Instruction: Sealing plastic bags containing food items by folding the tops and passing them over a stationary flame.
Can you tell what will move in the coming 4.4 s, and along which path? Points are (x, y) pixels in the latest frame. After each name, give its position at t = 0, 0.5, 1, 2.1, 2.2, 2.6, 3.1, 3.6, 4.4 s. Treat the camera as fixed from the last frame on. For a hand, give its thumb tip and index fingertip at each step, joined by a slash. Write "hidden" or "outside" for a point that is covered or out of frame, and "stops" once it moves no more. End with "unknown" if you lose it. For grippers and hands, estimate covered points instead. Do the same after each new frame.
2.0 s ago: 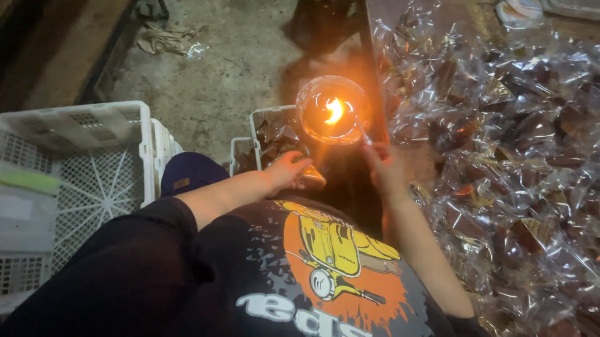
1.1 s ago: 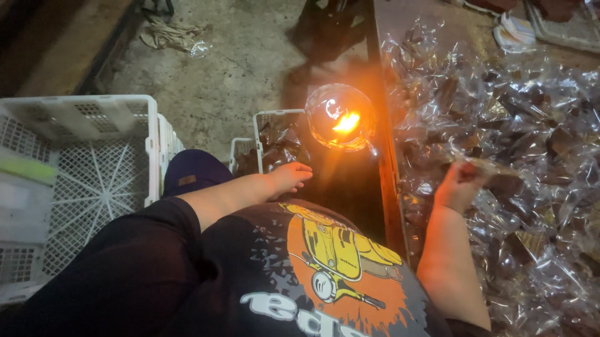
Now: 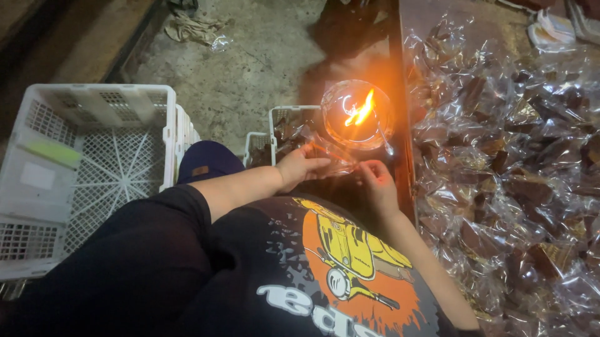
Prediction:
clear bag of brown food: (333, 161) (335, 162) (333, 169) (339, 177) (339, 181) (343, 177) (333, 163) (336, 172) hidden
left hand: (331, 159)/(328, 152) (331, 157)/(328, 152) (328, 157)/(333, 155) (331, 173)/(330, 159) (340, 195)/(340, 174) (349, 197)/(342, 178) (339, 151)/(339, 165) (332, 177)/(332, 156) (326, 170)/(325, 164)
right hand: (355, 166)/(357, 168) (346, 171)/(351, 166) (326, 177)/(335, 175) (355, 169)/(355, 179) (356, 168)/(355, 172) (369, 160)/(369, 161) (378, 158)/(373, 155) (346, 168)/(346, 167) (413, 179)/(424, 164)

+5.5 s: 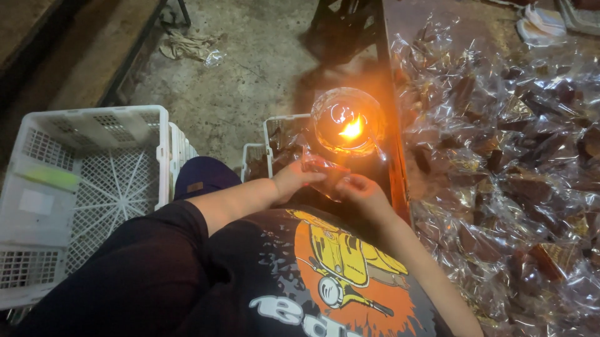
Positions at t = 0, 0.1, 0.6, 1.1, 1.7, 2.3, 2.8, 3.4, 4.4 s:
clear bag of brown food: (326, 178) (328, 180) (331, 185) (329, 176) (335, 188) (338, 181) (337, 163) (343, 183) hidden
left hand: (325, 177)/(324, 164) (327, 178)/(324, 169) (325, 162)/(336, 172) (310, 148)/(331, 162) (327, 175)/(324, 176) (339, 205)/(336, 188) (337, 171)/(337, 179) (337, 188)/(336, 179) (245, 165)/(242, 157)
right hand: (334, 179)/(339, 185) (333, 182)/(339, 183) (336, 185)/(340, 185) (345, 175)/(347, 175) (351, 171)/(367, 148) (375, 160)/(370, 168) (386, 157)/(382, 154) (357, 169)/(355, 171) (402, 152)/(398, 157)

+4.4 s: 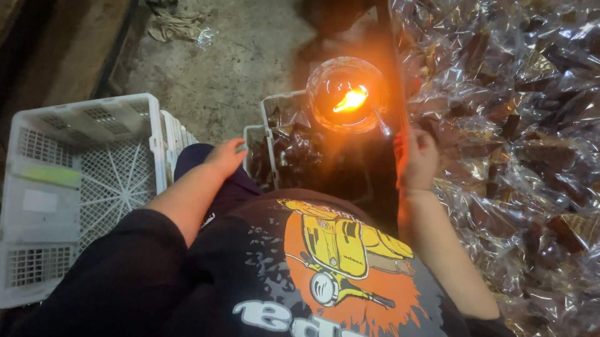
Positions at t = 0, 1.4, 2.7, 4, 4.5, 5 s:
clear bag of brown food: hidden (491, 155) (325, 171) (322, 167) (336, 169) (339, 162)
left hand: (246, 151)/(243, 142) (232, 160)/(229, 151) (320, 143)/(338, 155) (316, 138)/(327, 153) (326, 156)/(322, 158) (341, 185)/(336, 171)
right hand: (409, 127)/(404, 133) (489, 155)/(504, 153) (335, 165)/(341, 165) (331, 161)/(324, 158) (348, 157)/(352, 150) (372, 141)/(368, 142)

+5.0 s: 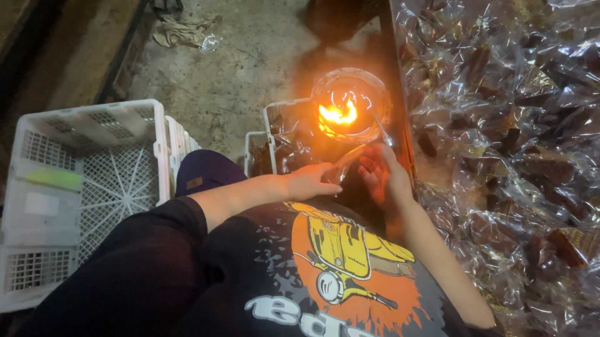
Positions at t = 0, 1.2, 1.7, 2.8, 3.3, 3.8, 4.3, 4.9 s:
clear bag of brown food: (427, 143) (427, 143) (428, 142) (337, 165) (329, 162) (336, 167) (333, 178) (330, 162)
left hand: (343, 191)/(337, 177) (332, 165)/(329, 148) (292, 151)/(290, 141) (332, 160)/(328, 152) (329, 170)/(323, 168) (334, 180)/(329, 183) (331, 171)/(329, 177) (324, 165)/(310, 143)
right hand: (374, 148)/(370, 148) (333, 170)/(331, 175) (421, 156)/(445, 138) (331, 184)/(336, 153) (327, 178)/(333, 158) (324, 187)/(329, 171) (333, 176)/(334, 179) (345, 169)/(347, 168)

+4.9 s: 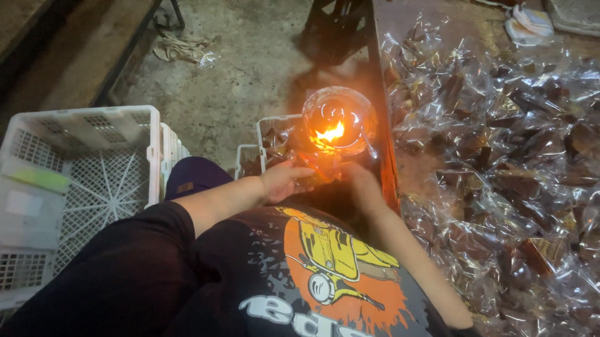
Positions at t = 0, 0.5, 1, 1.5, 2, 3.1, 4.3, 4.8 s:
clear bag of brown food: (322, 170) (333, 178) (318, 180) (327, 178) (323, 162) (317, 187) hidden hidden
left hand: (316, 172)/(303, 152) (316, 178)/(311, 177) (312, 172)/(309, 167) (336, 197)/(332, 182) (325, 149)/(328, 167) (300, 180)/(294, 172) (217, 178)/(212, 172) (249, 192)/(249, 187)
right hand: (336, 178)/(337, 176) (350, 161)/(369, 142) (336, 176)/(337, 173) (332, 171)/(333, 167) (356, 159)/(351, 159) (430, 158)/(420, 163) (395, 194)/(419, 185) (375, 216)/(390, 208)

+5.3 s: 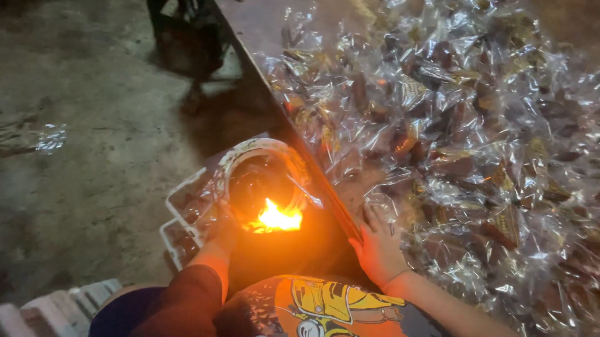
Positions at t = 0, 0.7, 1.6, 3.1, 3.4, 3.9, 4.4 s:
clear bag of brown food: hidden hidden hidden hidden (522, 128) (300, 180) (318, 206)
left hand: (224, 227)/(231, 210) (250, 202)/(242, 187) (227, 183)/(227, 177) (230, 217)/(231, 215) (242, 204)/(238, 188) (293, 186)/(284, 170) (315, 193)/(309, 180)
right hand: (350, 241)/(358, 230) (366, 204)/(378, 189) (384, 183)/(400, 166) (459, 168)/(482, 150) (499, 142)/(523, 129) (340, 171)/(339, 164) (308, 202)/(313, 181)

